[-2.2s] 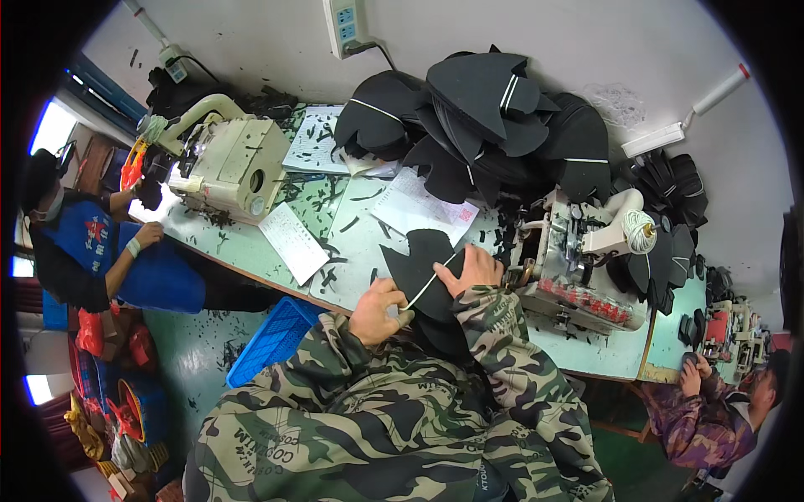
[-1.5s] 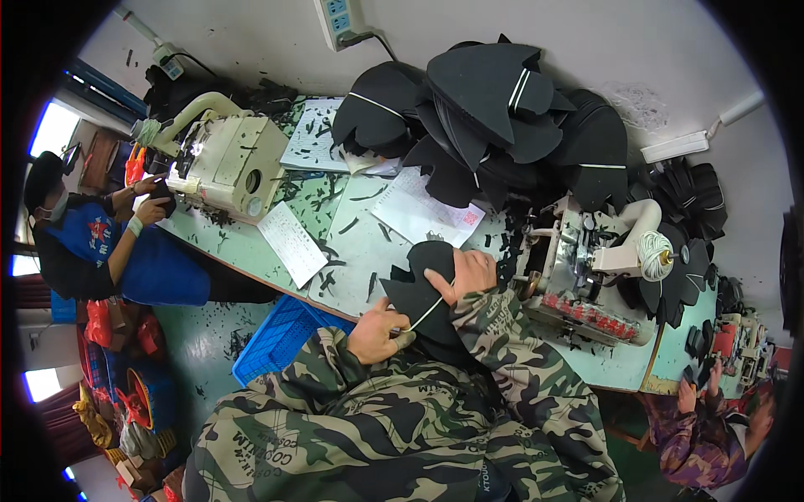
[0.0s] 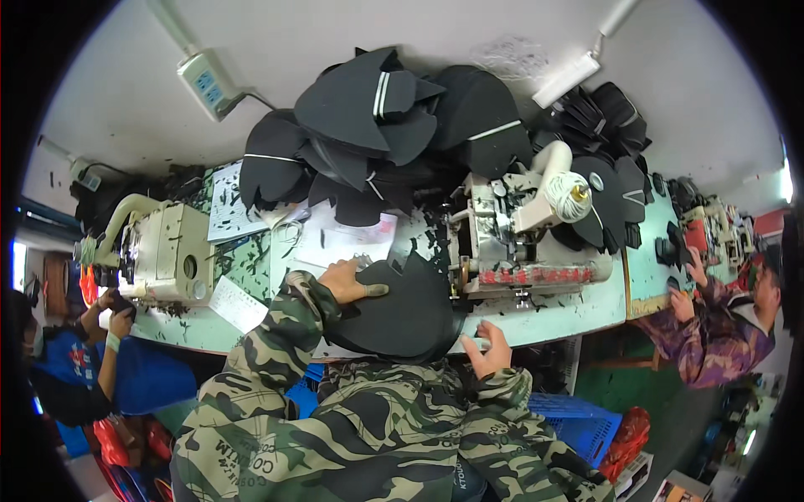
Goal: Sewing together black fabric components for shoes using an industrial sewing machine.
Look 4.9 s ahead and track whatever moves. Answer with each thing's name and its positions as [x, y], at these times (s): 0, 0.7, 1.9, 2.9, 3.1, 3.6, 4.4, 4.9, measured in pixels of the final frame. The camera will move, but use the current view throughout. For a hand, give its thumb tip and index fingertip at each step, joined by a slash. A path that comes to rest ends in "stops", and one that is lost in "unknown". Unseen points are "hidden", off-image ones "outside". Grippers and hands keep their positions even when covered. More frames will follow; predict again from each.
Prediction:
stack of black shoe fabric pieces: [400, 309] [399, 313] [395, 314] [430, 353] [437, 345] [445, 343] [450, 341] [452, 332]
white paper form with red stamp: [348, 238] [342, 252] [318, 239] stops
left hand: [383, 292]/[363, 264] [355, 272]/[348, 254] [393, 293]/[374, 279] [452, 314]/[447, 295] [348, 316]/[342, 322] [399, 325]/[406, 332] [464, 342]/[456, 337] [485, 354]/[479, 345]
right hand: [462, 342]/[482, 323] [423, 324]/[443, 309] [422, 328]/[438, 304] [449, 365]/[443, 354] [464, 366]/[457, 355] [464, 362]/[465, 346] [459, 358]/[462, 336] [482, 352]/[471, 343]

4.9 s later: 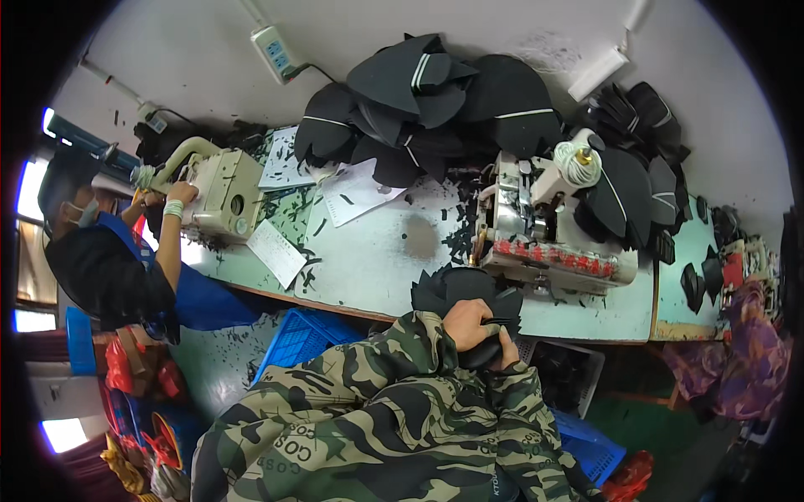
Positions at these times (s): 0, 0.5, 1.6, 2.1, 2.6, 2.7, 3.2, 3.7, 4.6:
left hand: [494, 329]/[490, 320] [483, 344]/[485, 329] [467, 315]/[472, 304] [462, 314]/[468, 299] [460, 307]/[467, 295] [463, 312]/[471, 299] [479, 333]/[483, 323] [479, 338]/[487, 319] [310, 276]/[290, 265]
right hand: [495, 335]/[487, 325] [474, 361]/[488, 331] [464, 309]/[475, 306] [446, 306]/[469, 303] [466, 329]/[487, 318] [470, 330]/[483, 316] [483, 338]/[484, 328] [474, 343]/[491, 323] [485, 337]/[495, 321]

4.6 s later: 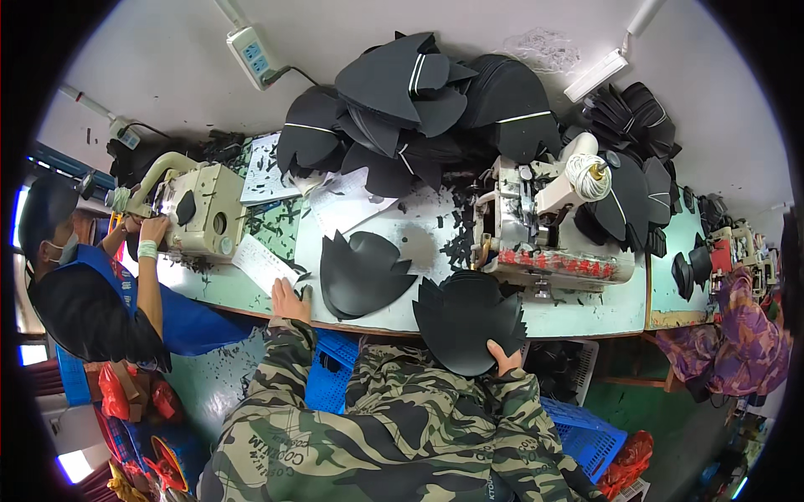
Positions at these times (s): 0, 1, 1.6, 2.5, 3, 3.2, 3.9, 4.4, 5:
stack of black shoe fabric pieces: [467, 321] [464, 326] [474, 328] [469, 333] [458, 330] [473, 334] [486, 333] [484, 332] [474, 333]
narrow white paper slip: [264, 266] [265, 196] [276, 203] stops
small pile of glossy black shoe pieces: [362, 275] [362, 275] [362, 275] [362, 275] [362, 275] [362, 275] [362, 275] [362, 275] [322, 277]
small pile of dark gray shoe pieces: hidden hidden hidden hidden [393, 249] [414, 251] stops
left hand: [304, 288]/[283, 278] [296, 227]/[285, 213] [456, 315]/[472, 290] [457, 306]/[463, 280] [380, 224]/[393, 211] [438, 272]/[439, 260] [483, 334]/[476, 317] [491, 336]/[484, 323] [283, 271]/[279, 253]
right hand: [490, 343]/[498, 325] [486, 349]/[499, 331] [482, 348]/[499, 330] [477, 352]/[496, 330] [476, 350]/[494, 335] [490, 354]/[507, 343] [469, 357]/[511, 327] [478, 348]/[509, 328] [493, 347]/[512, 328]

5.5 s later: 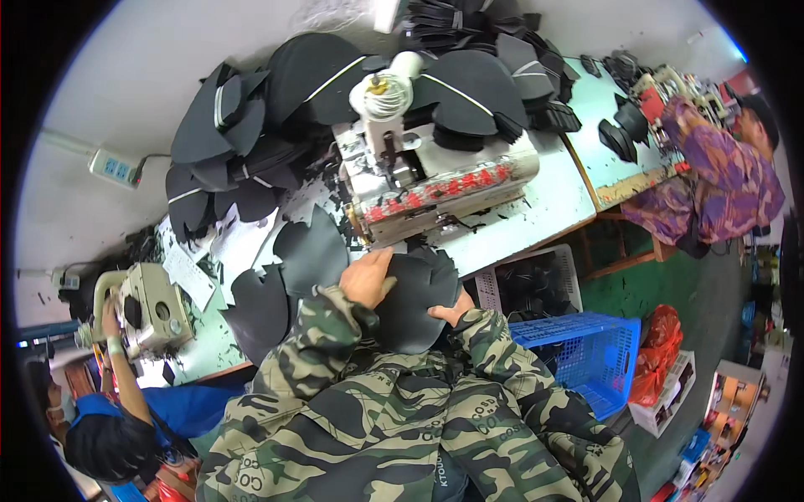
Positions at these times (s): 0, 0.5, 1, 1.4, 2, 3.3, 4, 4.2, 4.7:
left hand: [391, 278]/[391, 254] [394, 294]/[406, 281] [396, 302]/[415, 284] [395, 299]/[418, 281] [292, 242]/[284, 221] [224, 305]/[223, 297] [391, 283]/[386, 258] [395, 284]/[393, 266] [264, 256]/[263, 236]
right hand: [429, 311]/[440, 278] [422, 309]/[436, 275] [424, 311]/[437, 280] [424, 310]/[438, 280] [425, 310]/[447, 291] [433, 300]/[448, 282] [432, 307]/[447, 288] [431, 307]/[445, 290] [429, 304]/[441, 296]

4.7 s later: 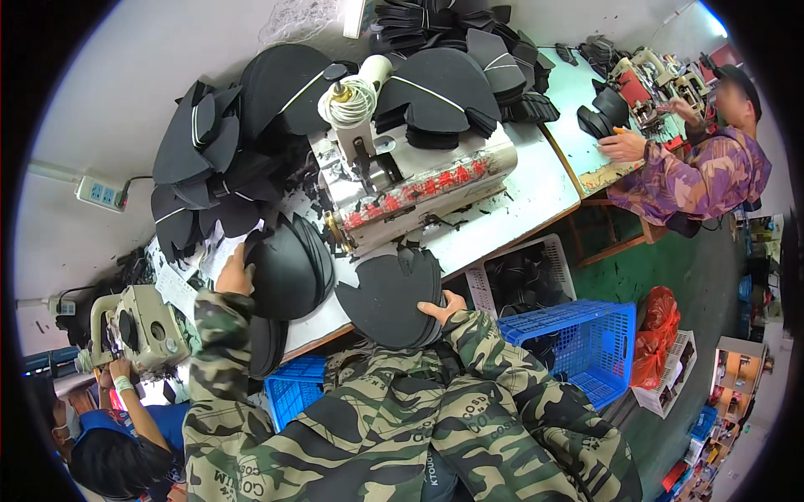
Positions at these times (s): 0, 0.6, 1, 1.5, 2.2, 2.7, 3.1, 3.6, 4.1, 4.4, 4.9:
stack of black shoe fabric pieces: [393, 299] [392, 294] [392, 296] [401, 298] [394, 306] [409, 298] [392, 303] [382, 298] [379, 299] [384, 299] [306, 282]
small pile of glossy black shoe pieces: [265, 344] [265, 344] [265, 344] [265, 344] [265, 344] [265, 344] [265, 344] [265, 344] [265, 344] [265, 344] [247, 339]
left hand: [254, 268]/[252, 249] [402, 296]/[390, 294] [393, 289]/[388, 299] [394, 299]/[389, 281] [316, 315]/[316, 300] [381, 308]/[382, 294] [245, 276]/[241, 261] [381, 300]/[371, 301] [381, 291]/[383, 299] [388, 292]/[383, 304] [237, 367]/[237, 369]
right hand: [420, 304]/[432, 295] [393, 320]/[418, 294] [396, 305]/[427, 287] [416, 306]/[424, 288] [424, 317]/[423, 300] [422, 313]/[422, 306] [428, 291]/[417, 291] [396, 305]/[411, 308] [377, 305]/[404, 301] [393, 306]/[418, 295] [340, 280]/[336, 271]

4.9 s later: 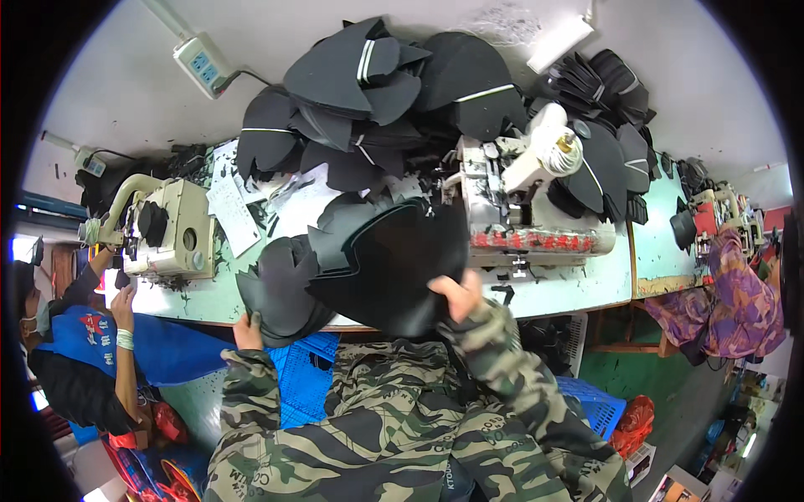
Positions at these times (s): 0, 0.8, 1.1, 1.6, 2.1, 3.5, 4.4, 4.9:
stack of black shoe fabric pieces: [396, 270] [372, 251] [398, 245] [386, 291] [395, 287] [400, 268] [406, 257] [414, 283]
tied bundle of black fabric pieces: [592, 172] [592, 172] [592, 172] [592, 172] [592, 172] [701, 87] [399, 39] [387, 37]
small pile of glossy black shoe pieces: [284, 291] [298, 277] [309, 283] hidden hidden hidden hidden hidden
left hand: [258, 313]/[255, 313] [288, 287]/[277, 280] [301, 294]/[286, 285] [318, 275]/[315, 265] [401, 263]/[389, 224] [367, 255]/[342, 253] [392, 212]/[373, 189] [430, 246]/[414, 218]
right hand: [433, 284]/[429, 273] [393, 245]/[417, 234] [426, 246]/[439, 224] [416, 301]/[430, 289] [416, 302]/[442, 285] [750, 153]/[721, 122] [462, 29]/[468, 46] [459, 300]/[471, 286]

